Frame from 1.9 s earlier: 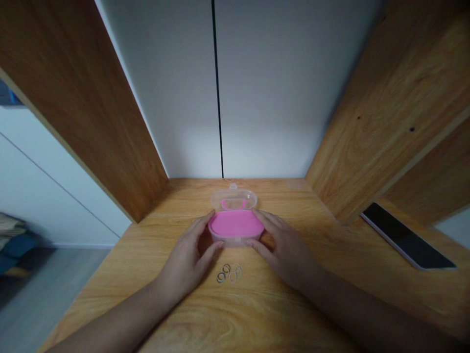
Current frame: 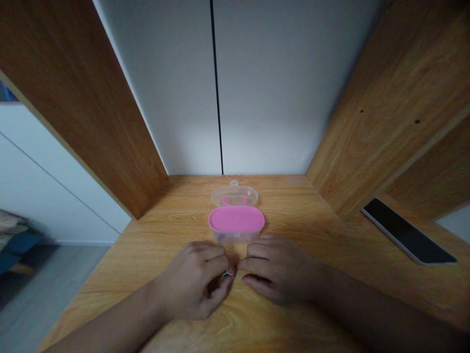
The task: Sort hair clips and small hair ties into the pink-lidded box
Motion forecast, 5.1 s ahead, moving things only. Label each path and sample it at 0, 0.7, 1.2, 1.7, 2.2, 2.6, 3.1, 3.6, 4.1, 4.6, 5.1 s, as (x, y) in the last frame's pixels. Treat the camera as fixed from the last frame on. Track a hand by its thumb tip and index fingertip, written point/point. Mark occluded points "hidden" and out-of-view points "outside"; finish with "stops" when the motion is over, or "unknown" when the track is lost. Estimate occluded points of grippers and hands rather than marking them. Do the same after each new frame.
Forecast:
light blue small hair tie: hidden hidden hidden (245, 279) (243, 267) hidden hidden hidden hidden (233, 270) (233, 270)
left hand: (227, 277)/(228, 282) (233, 278)/(242, 276) (230, 277)/(243, 277) (233, 280)/(243, 279) (235, 283)/(243, 280) (223, 283)/(232, 285) (228, 282)/(235, 285) (234, 279)/(235, 278) (231, 277)/(235, 281) (224, 274)/(225, 275) (226, 278)/(228, 271)
right hand: (246, 278)/(243, 273) (245, 277)/(253, 277) (249, 274)/(255, 277) (249, 275)/(253, 278) (250, 271)/(249, 276) (251, 270)/(242, 270) (253, 272)/(245, 273) (255, 272)/(245, 275) (254, 267)/(245, 268) (246, 267)/(240, 269) (243, 271)/(242, 272)

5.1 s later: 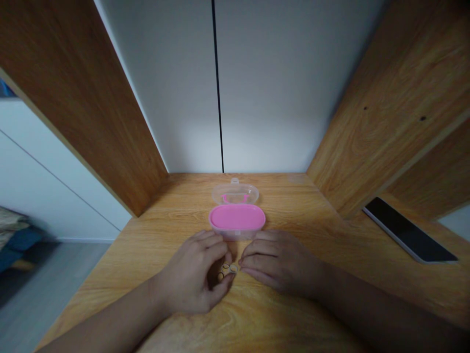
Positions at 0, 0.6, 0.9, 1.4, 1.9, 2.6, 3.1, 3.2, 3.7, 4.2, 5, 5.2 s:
light blue small hair tie: (235, 268) (232, 272) (236, 269) (238, 263) (240, 266) (241, 270) (245, 274) (244, 273) (245, 271) (243, 265) stops
left hand: (227, 276)/(229, 269) (230, 275)/(233, 274) (232, 272)/(233, 274) (233, 269)/(238, 274) (231, 266)/(230, 271) (236, 272)/(232, 275) (239, 275)/(235, 279) (239, 276)/(235, 281) (237, 273)/(235, 276) (234, 269)/(235, 270) (236, 271)/(240, 265) (237, 273)/(243, 266)
right hand: (245, 269)/(243, 269) (246, 267)/(244, 268) (246, 267)/(243, 268) (246, 266)/(241, 262) (244, 266)/(240, 266) (242, 280)/(246, 269) (242, 285)/(249, 272) (242, 281)/(250, 270) (242, 282)/(249, 271) (248, 264)/(245, 264) (246, 266)/(248, 264) (245, 265)/(248, 265)

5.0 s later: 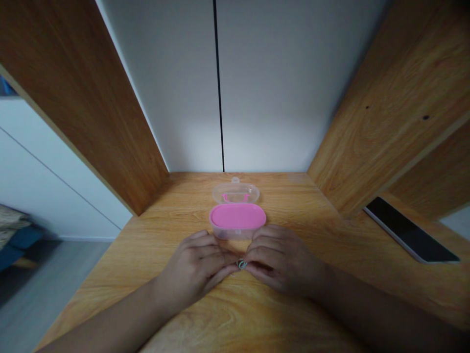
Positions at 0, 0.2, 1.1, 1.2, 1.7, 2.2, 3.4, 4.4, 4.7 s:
right hand: (247, 265)/(248, 263) (245, 264)/(248, 264) (245, 266)/(246, 262) (245, 267)/(246, 264) (245, 267)/(245, 264) (252, 268)/(246, 268) (253, 277)/(242, 274) (250, 271)/(243, 269) (252, 269)/(244, 268)

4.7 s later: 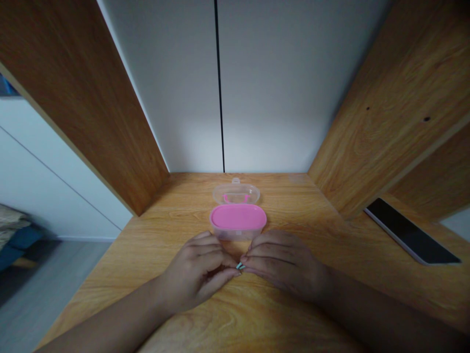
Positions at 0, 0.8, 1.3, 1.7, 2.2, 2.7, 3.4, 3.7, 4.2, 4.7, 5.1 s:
light blue small hair tie: (240, 266) (259, 222) stops
pink small hair tie: hidden hidden hidden hidden (231, 268) (236, 270) (237, 264) (239, 260) (241, 264) (241, 272) (243, 274)
left hand: (236, 272)/(239, 273) (231, 281)/(244, 272) (225, 266)/(230, 267) (230, 276)/(229, 268) (225, 276)/(224, 274) (232, 273)/(225, 283) (230, 268)/(232, 272) (232, 268)/(239, 271) (233, 271)/(242, 271) (235, 272)/(232, 280) (238, 278)/(246, 277)
right hand: (252, 270)/(244, 270) (263, 225)/(263, 225) (260, 222)/(260, 219) (268, 228)/(265, 225) (262, 265)/(252, 271) (247, 281)/(246, 283) (246, 282)/(247, 277) (248, 285)/(251, 285) (250, 268)/(246, 273) (249, 275)/(244, 275) (247, 279)/(246, 277)

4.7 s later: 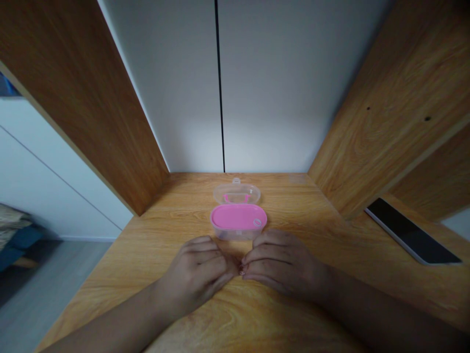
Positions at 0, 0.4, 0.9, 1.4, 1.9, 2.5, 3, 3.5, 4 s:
pink small hair tie: (242, 272) (244, 273) (242, 272) (240, 272) (242, 266) (245, 268) (229, 240) (216, 220) (217, 222)
left hand: (236, 272)/(233, 280) (239, 278)/(247, 277) (240, 274)/(243, 273) (245, 282)/(241, 276) (238, 270)/(243, 264) (236, 271)/(244, 269) (225, 245)/(227, 243) (217, 221)/(213, 221) (211, 225)/(212, 214)
right hand: (250, 275)/(245, 274) (248, 279)/(247, 277) (249, 271)/(244, 270) (253, 280)/(241, 275) (250, 270)/(246, 269) (251, 271)/(247, 268) (250, 240)/(253, 210) (248, 241)/(247, 207) (251, 236)/(248, 207)

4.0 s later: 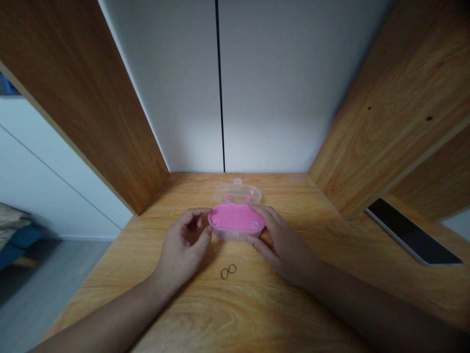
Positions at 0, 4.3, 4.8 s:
left hand: (211, 225)/(212, 214) (208, 260)/(206, 270) (209, 260)/(206, 271)

